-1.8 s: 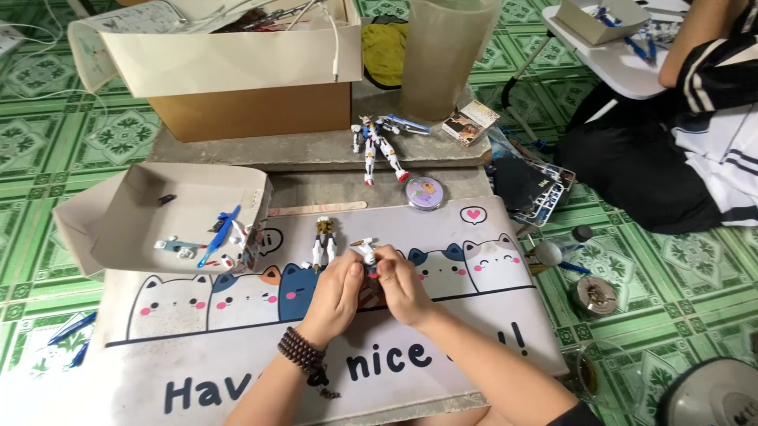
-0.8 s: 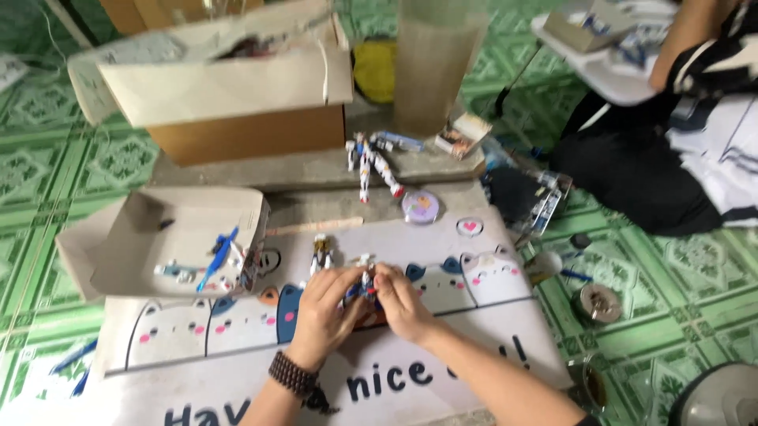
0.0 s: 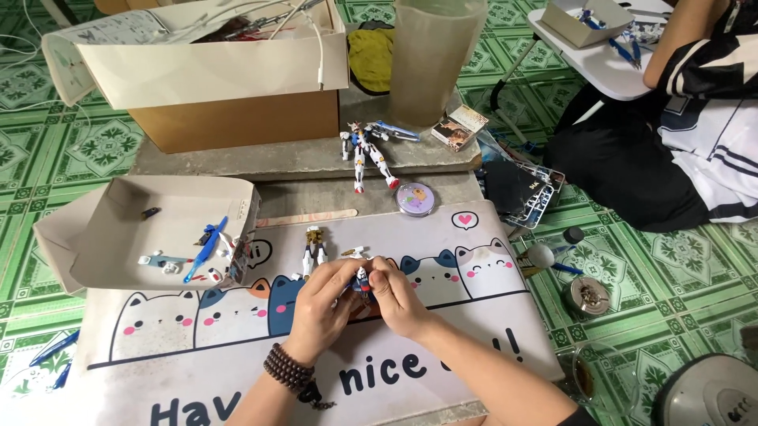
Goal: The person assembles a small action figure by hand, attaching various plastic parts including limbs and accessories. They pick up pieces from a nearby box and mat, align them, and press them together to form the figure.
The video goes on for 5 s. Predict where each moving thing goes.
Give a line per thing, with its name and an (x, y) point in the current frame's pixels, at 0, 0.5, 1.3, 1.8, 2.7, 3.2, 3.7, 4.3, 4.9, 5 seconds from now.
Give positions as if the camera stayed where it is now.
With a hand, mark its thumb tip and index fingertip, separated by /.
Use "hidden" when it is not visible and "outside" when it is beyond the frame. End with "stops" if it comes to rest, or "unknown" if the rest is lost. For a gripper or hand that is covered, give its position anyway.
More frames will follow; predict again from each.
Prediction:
gold and white figure lower body with legs: (314, 248) (314, 248) (314, 248) (314, 248) (335, 261) (349, 279) (351, 275) (345, 271) (334, 252) (348, 254)
dark blue figure torso with white head: (361, 282) (362, 283) (362, 280) (399, 229) (384, 236) (374, 246) (371, 246) (384, 235) (383, 230) (378, 232)
left hand: (355, 293)/(363, 261) (348, 294)/(365, 262) (348, 292)/(365, 260) (261, 254)/(259, 215) (320, 260)/(332, 246) (337, 265)/(360, 260) (341, 266)/(355, 255) (337, 266)/(356, 250) (341, 265)/(335, 233) (348, 271)/(347, 239)
right hand: (374, 273)/(370, 284) (373, 276)/(370, 287) (374, 276)/(370, 286) (416, 223)/(395, 241) (393, 238)/(389, 237) (386, 241)/(382, 251) (378, 239)/(376, 257) (395, 233)/(389, 239) (395, 230)/(387, 229) (387, 230)/(378, 233)

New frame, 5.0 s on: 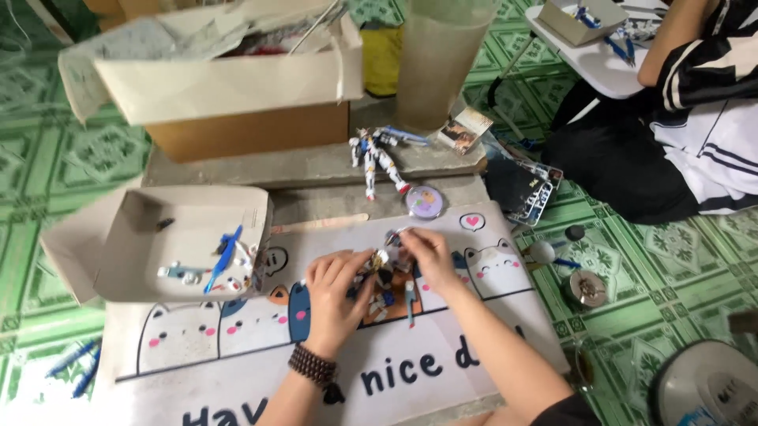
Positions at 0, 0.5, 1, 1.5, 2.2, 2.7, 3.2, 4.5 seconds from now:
gold and white figure lower body with legs: (373, 265) (393, 270) (318, 237) (317, 238) (344, 255) (348, 260) (368, 277) (331, 275)
dark blue figure torso with white head: (394, 239) (396, 248) (411, 228) (389, 251) (397, 252) (387, 253) (398, 256) (412, 237)
left hand: (372, 280)/(371, 250) (396, 274)/(393, 248) (307, 238)/(310, 227) (328, 240)/(315, 227) (355, 255)/(346, 236) (359, 259)/(346, 241) (379, 280)/(375, 257) (305, 259)/(329, 264)
right hand: (404, 237)/(394, 240) (409, 249)/(399, 250) (422, 226)/(409, 237) (390, 250)/(394, 259) (394, 255)/(395, 236) (394, 255)/(389, 244) (412, 255)/(398, 241) (422, 234)/(411, 221)

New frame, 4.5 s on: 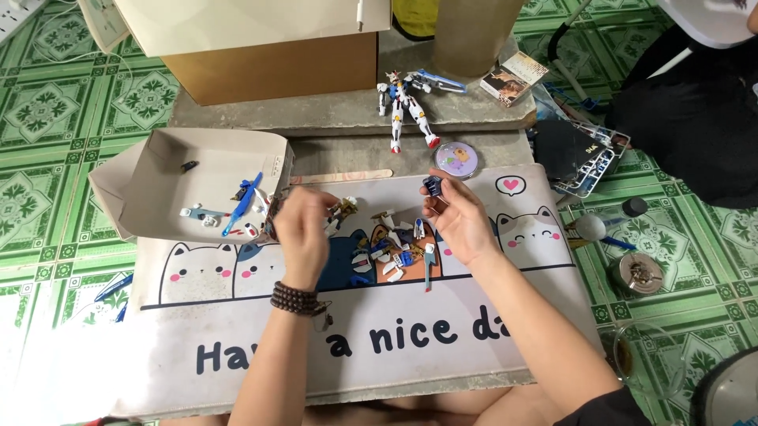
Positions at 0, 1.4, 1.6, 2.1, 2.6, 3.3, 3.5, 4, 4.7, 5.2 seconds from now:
gold and white figure lower body with legs: (339, 215) (333, 219) (333, 219) (333, 219) (333, 219) (333, 219) (351, 212) (392, 218) (394, 225) (393, 225)
dark blue figure torso with white head: (434, 186) (403, 208) (404, 208) (408, 208) (407, 215) (433, 222) hidden hidden hidden hidden
small blue waist piece: hidden (392, 211) (393, 211) (393, 211) (313, 178) (404, 220) (416, 211) (418, 213) stops
left hand: (310, 194)/(338, 203) (393, 221)/(389, 202) (393, 221)/(390, 200) (398, 220)/(391, 198) (311, 186)/(309, 173) (411, 231)/(405, 212) (368, 200)/(358, 189) (405, 228)/(400, 202) (409, 231)/(403, 206) (407, 230)/(402, 208)
right hand: (444, 183)/(433, 169) (411, 210)/(399, 190) (413, 211)/(402, 192) (416, 207)/(400, 192) (412, 212)/(403, 202) (409, 216)/(402, 211) (425, 206)/(415, 202) (425, 204)/(417, 204) (422, 207)/(412, 203) (422, 210)/(409, 207)

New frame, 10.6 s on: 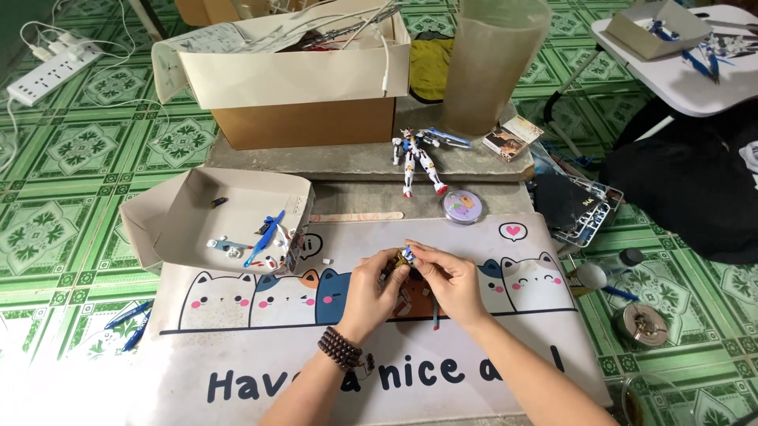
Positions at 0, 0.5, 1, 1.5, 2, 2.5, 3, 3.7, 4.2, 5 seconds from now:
gold and white figure lower body with legs: (398, 263) (405, 261) (411, 269) (395, 254) (400, 254) (394, 260) (360, 250) (340, 241) (341, 242) (357, 242)
dark blue figure torso with white head: hidden hidden hidden (419, 262) (420, 261) (433, 271) (417, 260) (416, 259) (417, 258) (418, 253)
small blue waist piece: (409, 253) (413, 251) (416, 255) (394, 234) (390, 232) (377, 238) (334, 227) (334, 214) (334, 215) (344, 215)
left hand: (407, 266)/(403, 252) (413, 268)/(410, 252) (424, 278)/(420, 257) (399, 262)/(402, 234) (402, 262)/(404, 238) (390, 255)/(391, 239) (348, 237)/(356, 224) (325, 226)/(353, 217) (324, 225)/(347, 210) (343, 229)/(351, 211)
right hand: (410, 259)/(407, 250) (417, 256)/(413, 243) (424, 258)/(417, 248) (410, 273)/(420, 233) (424, 265)/(415, 247) (419, 263)/(413, 257) (439, 250)/(421, 250) (423, 274)/(420, 266) (417, 274)/(412, 268) (426, 252)/(421, 248)

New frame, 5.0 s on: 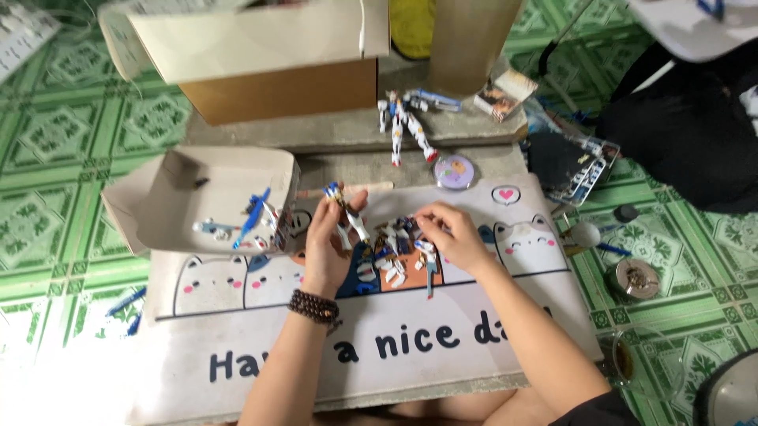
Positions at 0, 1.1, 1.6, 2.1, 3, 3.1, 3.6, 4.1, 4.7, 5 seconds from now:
gold and white figure lower body with legs: (347, 217) (349, 228) (343, 269) (380, 340) (408, 239) (406, 234) (310, 223) (328, 241) (339, 231) (348, 235)
dark blue figure torso with white head: (411, 224) (398, 225) (421, 208) (445, 213) (443, 199) (436, 192) (351, 166) (359, 179) (388, 180) (390, 184)
small blue waist piece: (332, 189) (345, 196) (339, 239) (369, 309) (414, 219) (411, 217) (327, 192) (346, 198) (367, 191) (369, 197)
left hand: (331, 204)/(339, 184) (342, 208)/(352, 208) (335, 258)/(337, 256) (373, 337)/(371, 314) (416, 238)/(407, 220) (415, 239)/(401, 212) (336, 235)/(320, 200) (353, 245)/(326, 207) (363, 242)/(351, 189) (366, 245)/(358, 186)
right hand: (419, 222)/(413, 219) (407, 223)/(406, 213) (422, 218)/(419, 199) (447, 226)/(447, 202) (452, 205)/(444, 187) (450, 195)/(440, 177) (370, 188)/(359, 159) (373, 197)/(365, 170) (391, 204)/(395, 158) (394, 205)/(395, 174)

